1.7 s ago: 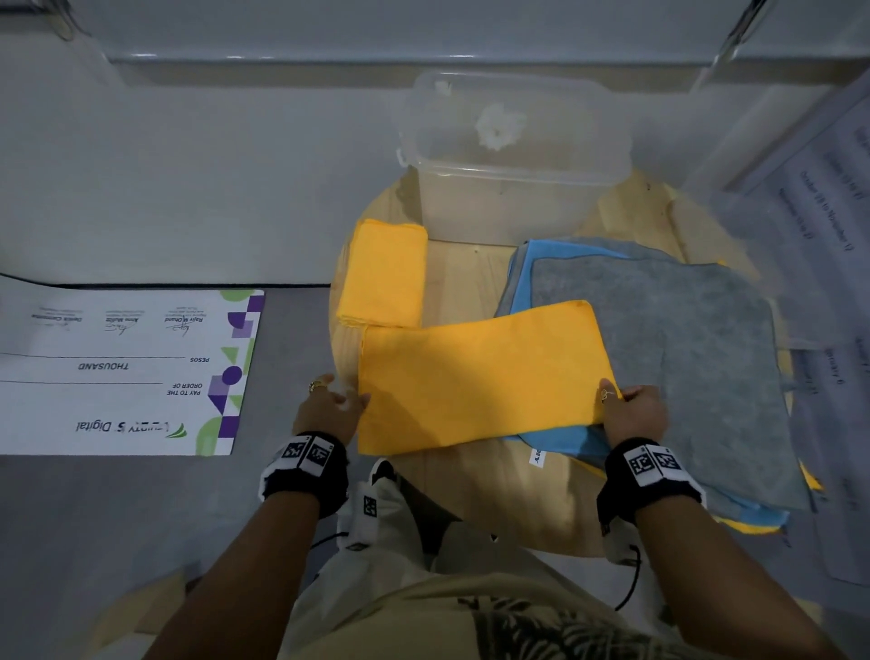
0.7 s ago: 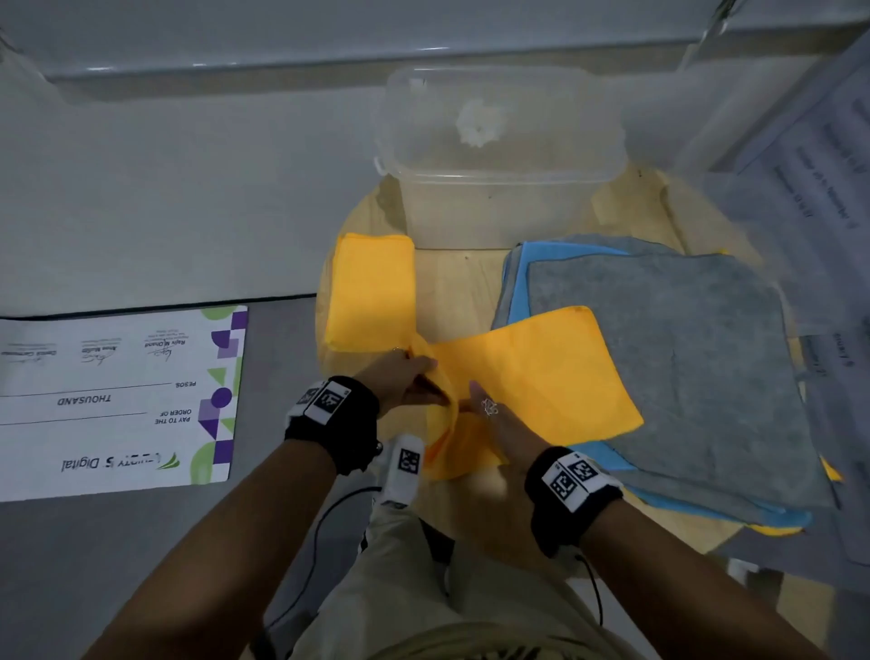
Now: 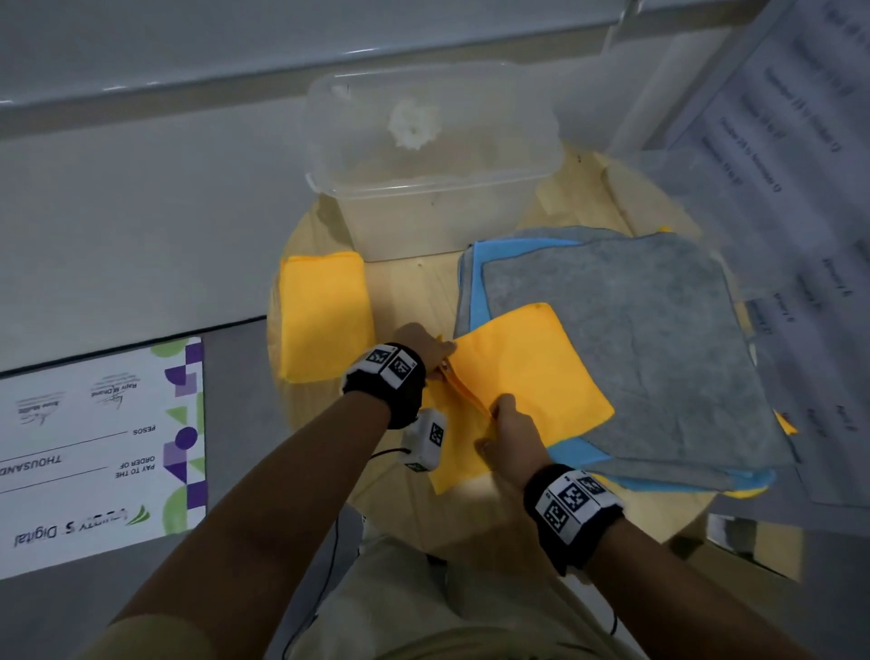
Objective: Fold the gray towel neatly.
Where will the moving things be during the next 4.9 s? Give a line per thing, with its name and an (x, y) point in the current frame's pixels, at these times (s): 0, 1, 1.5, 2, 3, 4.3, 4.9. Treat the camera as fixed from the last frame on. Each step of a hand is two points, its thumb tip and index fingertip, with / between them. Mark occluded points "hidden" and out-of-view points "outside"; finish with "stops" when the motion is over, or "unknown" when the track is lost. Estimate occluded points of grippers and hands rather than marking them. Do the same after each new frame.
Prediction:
yellow towel: (517, 384) (538, 374) (542, 374) (541, 375) (455, 314) (317, 308) (336, 306)
left hand: (461, 341)/(445, 368) (474, 337)/(469, 312) (538, 321)/(508, 317) (536, 324)/(518, 311) (407, 289)/(403, 279) (324, 339)/(328, 292) (438, 374)/(441, 278)
right hand: (482, 440)/(493, 418) (454, 395)/(472, 367) (538, 363)/(524, 350) (562, 352)/(579, 359) (468, 315)/(478, 282) (345, 324)/(337, 278) (498, 318)/(507, 296)

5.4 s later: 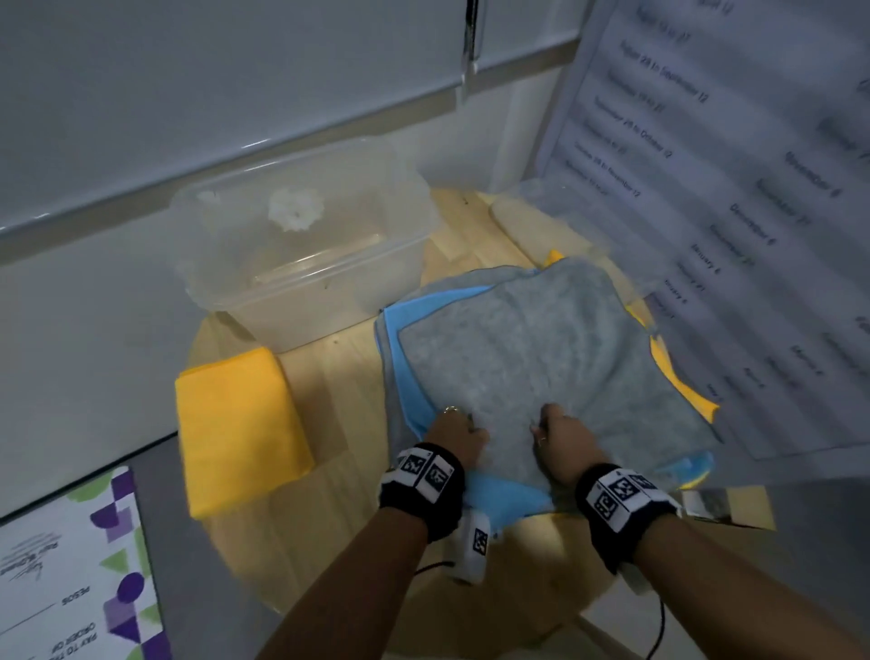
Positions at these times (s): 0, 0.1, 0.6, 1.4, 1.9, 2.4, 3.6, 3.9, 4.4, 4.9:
gray towel: (544, 374) (534, 377) (512, 398) (483, 373) (456, 324) (455, 340) (480, 400) stops
left hand: (480, 430)/(468, 436) (457, 431)/(445, 432) (441, 405)/(422, 403) (433, 395)/(417, 402) (293, 294)/(291, 262) (281, 334)/(293, 319) (364, 481)/(340, 460) (373, 452)/(356, 416) (455, 439)/(406, 395) (395, 448)/(364, 464)
right hand: (535, 427)/(545, 429) (517, 433)/(527, 435) (486, 314)/(495, 292) (556, 281)/(550, 295) (573, 232)/(583, 235) (610, 279)/(578, 252) (600, 412)/(620, 399) (578, 379)/(600, 359) (492, 407)/(510, 336) (498, 409)/(513, 321)

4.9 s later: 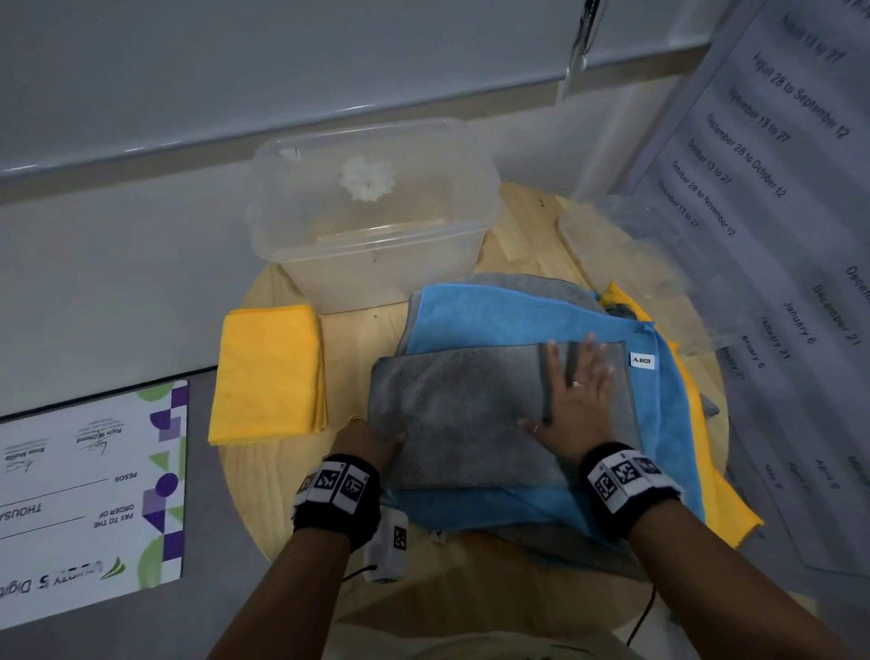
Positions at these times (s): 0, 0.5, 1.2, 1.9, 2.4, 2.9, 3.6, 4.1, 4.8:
gray towel: (496, 415) (503, 414) (521, 411) (519, 408) (526, 410) (529, 413) (540, 415) (545, 414) (519, 404)
left hand: (404, 432)/(372, 439) (386, 441)/(366, 410) (426, 454)/(423, 413) (525, 457)/(508, 463) (550, 463)/(527, 458) (486, 418)/(487, 391) (508, 464)/(502, 371) (513, 490)/(534, 386) (499, 325)/(524, 359)
right hand: (516, 423)/(553, 338) (465, 449)/(464, 399) (457, 339)/(446, 354) (505, 350)/(514, 327) (516, 351)/(525, 336) (535, 353)/(542, 317) (570, 423)/(622, 389) (609, 464)/(643, 453) (507, 453)/(516, 432)

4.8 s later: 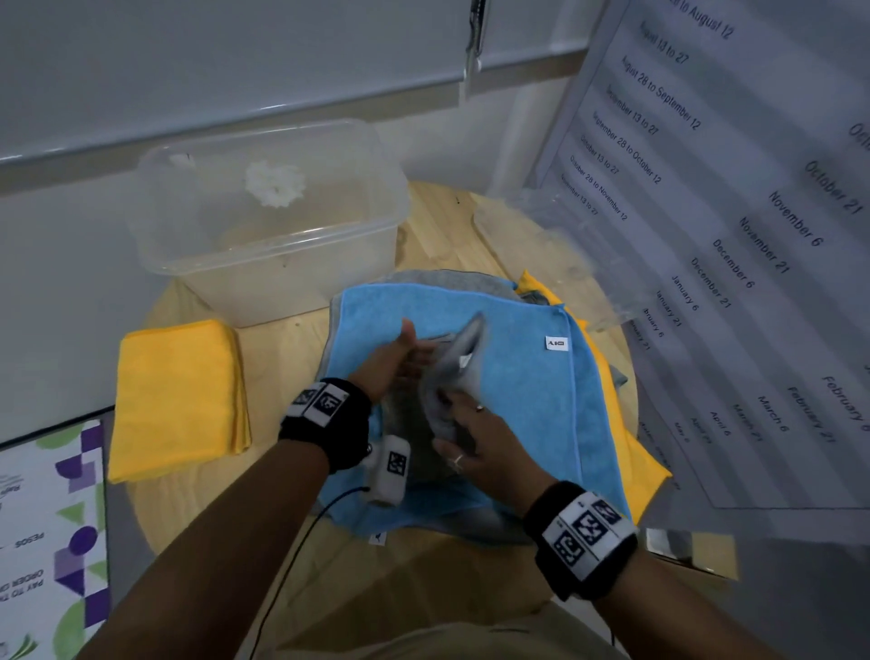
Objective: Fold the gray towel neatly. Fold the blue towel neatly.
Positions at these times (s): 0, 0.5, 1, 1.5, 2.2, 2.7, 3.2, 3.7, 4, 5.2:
gray towel: (442, 395) (430, 399) (427, 406) (369, 393) (148, 403) (106, 392) (159, 411) stops
blue towel: (510, 388) (510, 388) (510, 388) (510, 388) (510, 388) (510, 388) (462, 393) (433, 394) (441, 402) (408, 269)
left hand: (415, 320)/(443, 350) (406, 356)/(386, 370) (391, 366)/(364, 362) (345, 389)/(329, 341) (137, 423)/(148, 374) (170, 374)/(164, 330) (380, 452)/(357, 411) (423, 491)/(417, 479) (356, 498)/(350, 482) (211, 237)/(226, 221)
right hand: (432, 444)/(442, 423) (408, 480)/(411, 453) (465, 409)/(480, 391) (392, 395)/(396, 365) (194, 420)/(193, 370) (263, 387)/(257, 371) (520, 446)/(567, 421) (453, 308)/(461, 288) (452, 312)/(468, 317) (571, 211)/(565, 193)

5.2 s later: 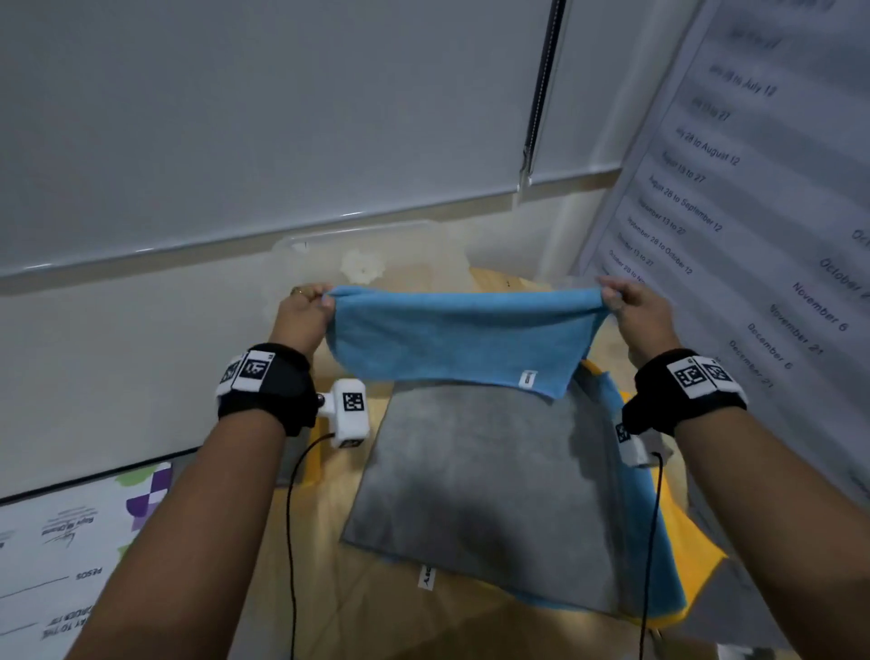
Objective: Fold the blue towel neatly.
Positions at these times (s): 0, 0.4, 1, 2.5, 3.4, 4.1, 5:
blue towel: (466, 336) (492, 409) (487, 466) (488, 455) (499, 410) (489, 449) (488, 453)
left hand: (329, 301)/(341, 290) (372, 445)/(385, 411) (379, 490)/(375, 476) (383, 391)/(380, 406) (319, 364)/(339, 367) (483, 487)/(474, 442) (482, 515)/(484, 474)
right hand: (607, 293)/(601, 279) (612, 430)/(614, 428) (591, 478)/(597, 496) (584, 398)/(576, 401) (673, 365)/(671, 368) (499, 468)/(509, 443) (591, 478)/(605, 492)

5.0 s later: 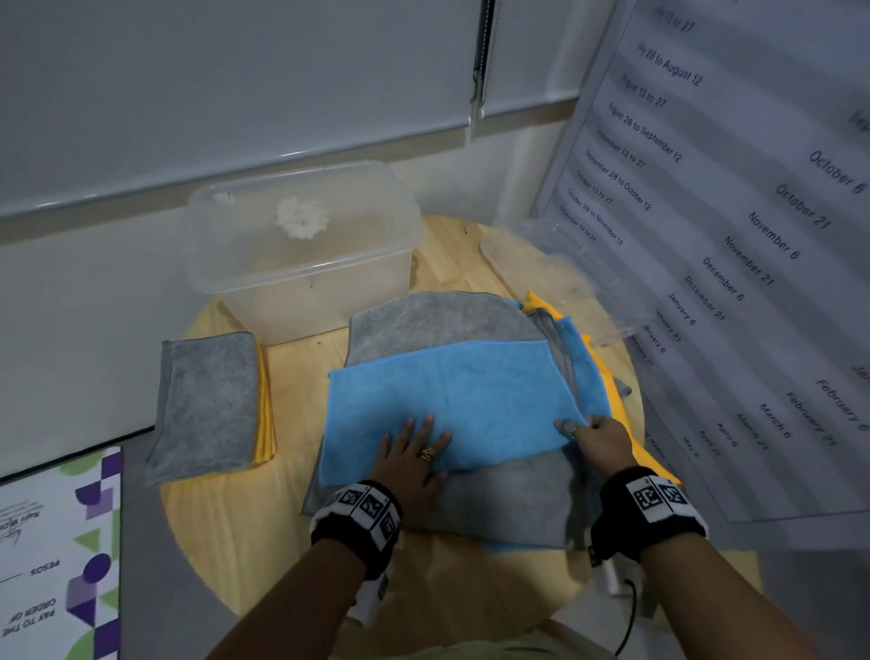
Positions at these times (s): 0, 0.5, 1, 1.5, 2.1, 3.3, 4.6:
blue towel: (451, 408) (431, 397) (430, 405) (432, 405) (409, 398) (370, 419) (201, 362)
left hand: (449, 471)/(449, 429) (448, 358)/(445, 384) (434, 358)/(431, 376) (432, 358)/(433, 347) (443, 360)/(451, 377) (343, 381)/(334, 378) (147, 333)/(115, 274)
right hand: (555, 423)/(568, 436) (435, 456)/(436, 445) (477, 496)/(462, 435) (481, 430)/(495, 411) (440, 440)/(442, 417) (364, 431)/(379, 425) (190, 395)/(223, 352)

